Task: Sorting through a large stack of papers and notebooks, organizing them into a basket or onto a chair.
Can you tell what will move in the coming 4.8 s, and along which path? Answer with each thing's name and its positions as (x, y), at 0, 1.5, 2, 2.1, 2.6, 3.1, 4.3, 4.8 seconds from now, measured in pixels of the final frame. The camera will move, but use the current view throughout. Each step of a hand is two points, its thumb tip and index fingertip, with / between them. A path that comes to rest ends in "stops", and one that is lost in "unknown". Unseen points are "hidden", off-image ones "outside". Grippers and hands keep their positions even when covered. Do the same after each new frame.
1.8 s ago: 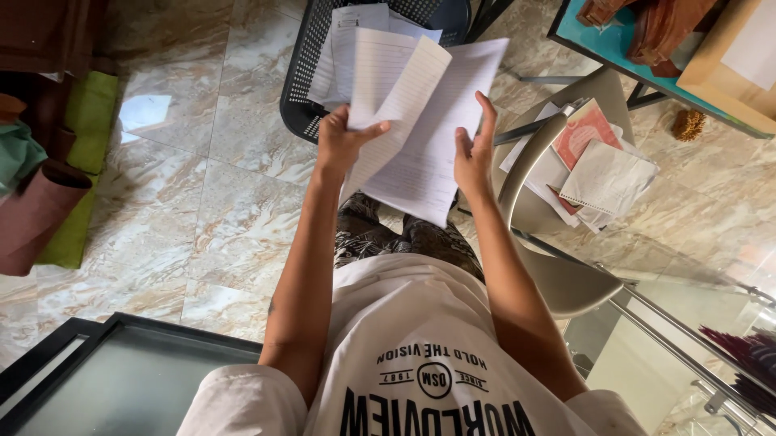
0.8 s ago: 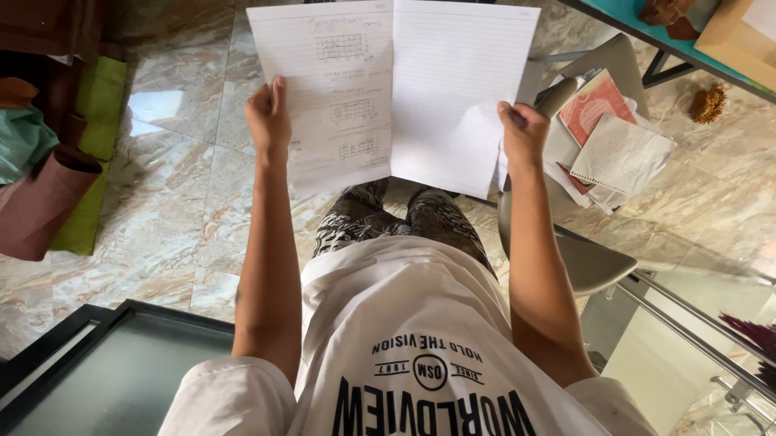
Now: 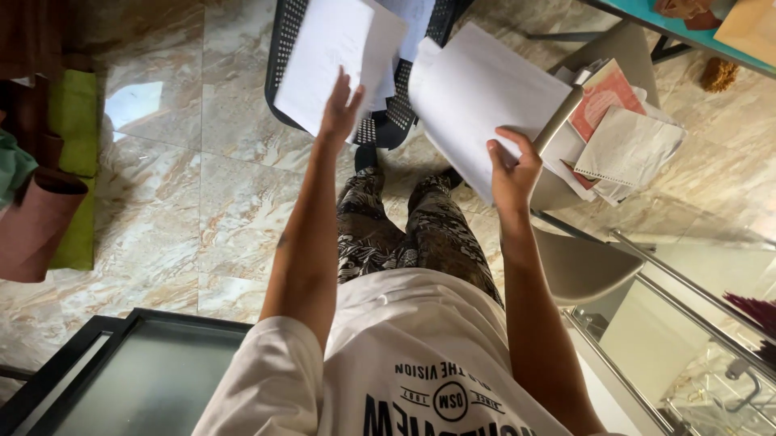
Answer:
loose white lined sheet: (485, 103) (358, 53) (360, 30) stops
folded white lined double sheet: hidden (463, 154) (438, 168) (429, 156) (432, 125) (404, 123) hidden hidden
left hand: (362, 87)/(340, 67) (360, 86)/(310, 57) (392, 149)/(393, 145) (388, 138)/(387, 134) (437, 168)/(418, 153) (318, 117)/(311, 110) (558, 183)/(554, 179) (554, 165)/(536, 149)
right hand: (490, 141)/(495, 130) (478, 171)/(484, 161) (490, 164)/(522, 134) (481, 166)/(512, 136) (429, 146)/(436, 137) (497, 137)/(497, 154) (603, 221)/(603, 215) (605, 228)/(600, 223)

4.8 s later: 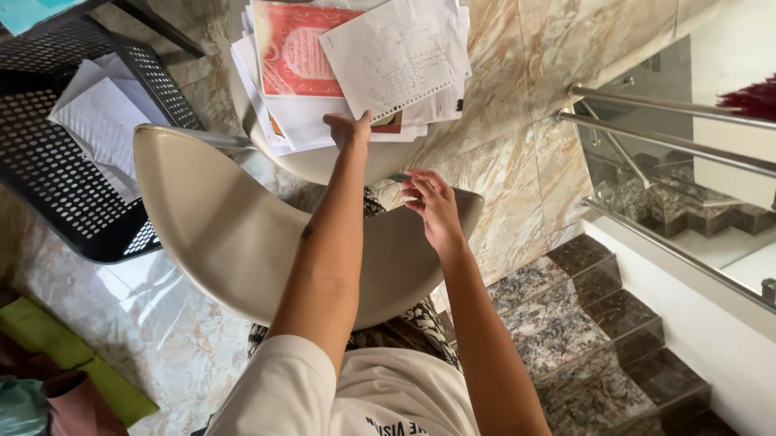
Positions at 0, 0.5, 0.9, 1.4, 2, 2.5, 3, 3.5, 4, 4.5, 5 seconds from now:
written sheet with perforated edge: (388, 58) (358, 82) (90, 169) (81, 190) (31, 148) hidden hidden hidden hidden hidden hidden
red patterned booklet: (309, 51) (309, 51) (309, 51) (309, 51) (309, 51) (321, 80) (328, 107) (355, 133) (456, 150) (595, 93) outside
left hand: (369, 110)/(337, 115) (331, 160)/(330, 149) (142, 240)/(135, 234) (141, 245)/(139, 240) (226, 173)/(217, 160) (302, 105)/(266, 87) (293, 134)/(278, 121) (297, 182)/(292, 172) (397, 159)/(408, 137) (609, 97)/(634, 51) outside
right hand: (416, 178)/(411, 174) (386, 153)/(369, 155) (157, 197)/(165, 197) (146, 244)/(146, 240) (352, 151)/(353, 145) (369, 122)/(381, 109) (373, 125)/(381, 126) (386, 153)/(389, 129) (472, 193)/(476, 168) (585, 120)/(568, 121) outside

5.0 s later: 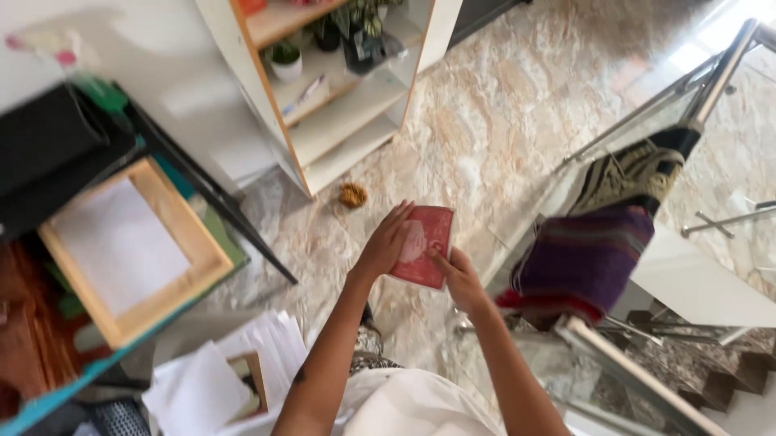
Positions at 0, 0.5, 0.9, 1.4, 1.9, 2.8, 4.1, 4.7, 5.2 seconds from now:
red patterned booklet: (418, 245) outside outside outside outside outside hidden hidden hidden
folded white written pages: (200, 394) (200, 394) (200, 394) (200, 394) (200, 394) (200, 394) (200, 394) (263, 384) (259, 379)
left hand: (406, 226)/(412, 205) outside outside outside outside outside (352, 382)/(355, 380) (310, 409)/(310, 406) (301, 429)/(298, 426)
right hand: (435, 250)/(426, 249) outside outside outside outside outside (332, 348)/(333, 344) (336, 336)/(340, 310) (330, 331)/(328, 324)

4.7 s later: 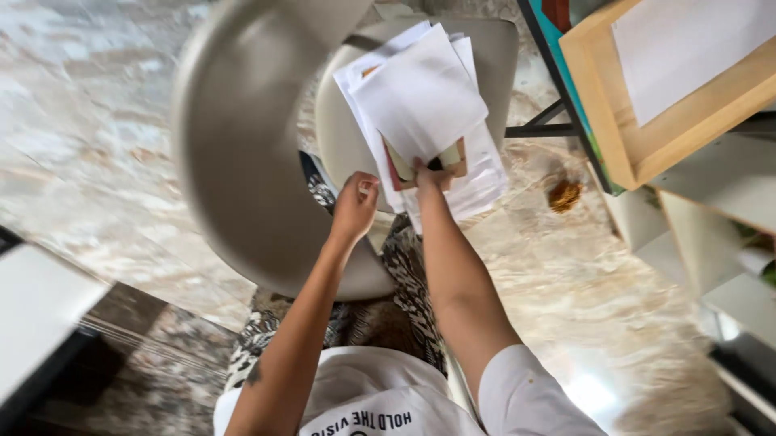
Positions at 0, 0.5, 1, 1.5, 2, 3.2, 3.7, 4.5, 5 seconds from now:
folded white written pages: (421, 97) (451, 118) (470, 188) (463, 205) (409, 117) outside stops
cream and orange notebook with red S: (427, 161) (427, 161) (427, 161) (427, 161) (427, 161) (427, 161) (421, 134) (438, 202) (452, 297)
brown patterned notebook with red spine: (451, 171) (451, 171) (451, 171) (451, 171) (451, 171) (451, 171) (463, 134) (494, 187) (525, 268)
left hand: (374, 183)/(374, 179) (370, 201)/(369, 187) (437, 258)/(444, 241) (439, 269)/(442, 245) (386, 220)/(390, 196) outside (397, 144)/(373, 130) (405, 201)/(414, 196) (409, 243)/(437, 243)
right hand: (415, 157)/(446, 166) (446, 181)/(456, 181) (460, 266)/(477, 255) (465, 361)/(478, 363) (470, 270)/(476, 262) (389, 127)/(397, 108) (448, 185)/(479, 174) (472, 277)/(460, 260) (471, 387)/(509, 373)

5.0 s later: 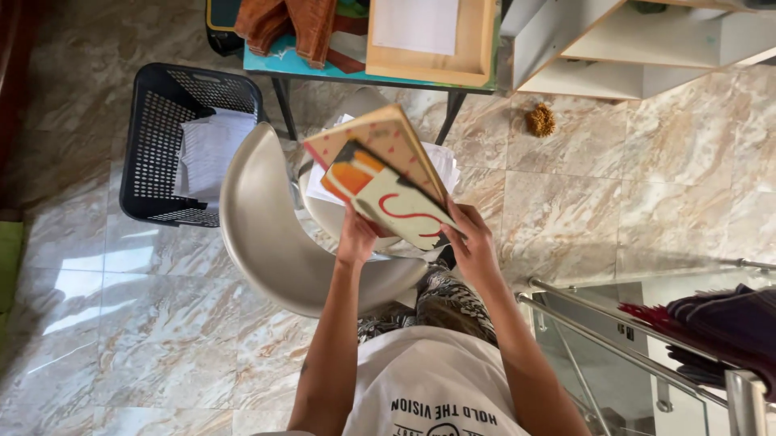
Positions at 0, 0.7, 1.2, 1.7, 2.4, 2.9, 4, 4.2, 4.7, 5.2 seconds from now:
cream and orange notebook with red S: (388, 200) (527, 173) (492, 182) (517, 142) (654, 76) outside hidden hidden (636, 41) (640, 38)
brown patterned notebook with red spine: (378, 148) (468, 194) (471, 151) (504, 143) outside outside (729, 94) (755, 86) (732, 91) (755, 91)
left hand: (347, 203)/(368, 191) (453, 214)/(420, 194) (460, 168)/(469, 169) (515, 122)/(515, 130) (672, 72)/(657, 33) (767, 107)/(758, 92) (622, 96)/(636, 95) (632, 88)/(655, 96) (630, 94)/(634, 97) (635, 90)/(645, 89)
right hand: (442, 225)/(446, 195) (582, 198)/(578, 183) (516, 212)/(517, 203) (535, 163)/(550, 161) outside outside outside/(768, 91) outside outside/(764, 88) outside/(774, 93)

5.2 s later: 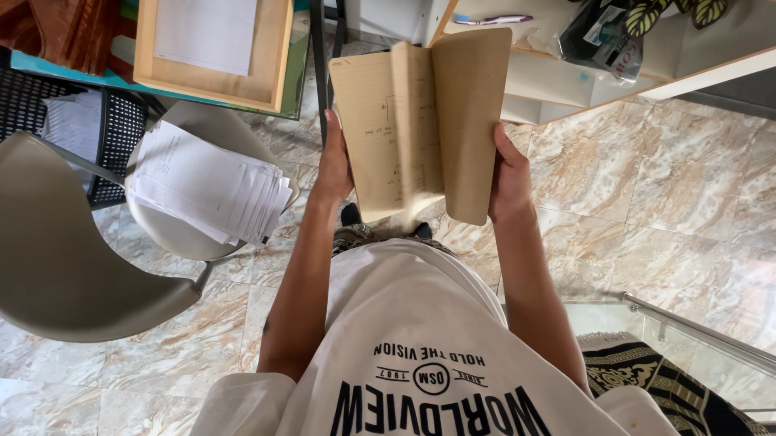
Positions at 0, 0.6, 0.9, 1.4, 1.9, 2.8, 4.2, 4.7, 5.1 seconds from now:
cream and orange notebook with red S: (361, 46) (361, 42) (355, 46) (371, 55) (359, 64) (201, 309) outside outside (73, 253)
brown patterned notebook with red spine: (424, 128) (424, 124) (421, 123) (389, 142) (401, 142) (275, 210) (17, 200) (3, 210) (3, 210)
left hand: (329, 116)/(369, 108) (320, 120)/(346, 113) (316, 126)/(342, 118) (332, 140)/(357, 130) (350, 144)/(362, 134) (206, 319)/(196, 313) outside outside (41, 291)/(38, 266)
right hand: (502, 129)/(472, 124) (537, 122)/(509, 116) (528, 122)/(501, 117) (413, 157)/(431, 117) (431, 151)/(443, 126) (273, 228)/(263, 213) outside outside (103, 277)/(117, 259)

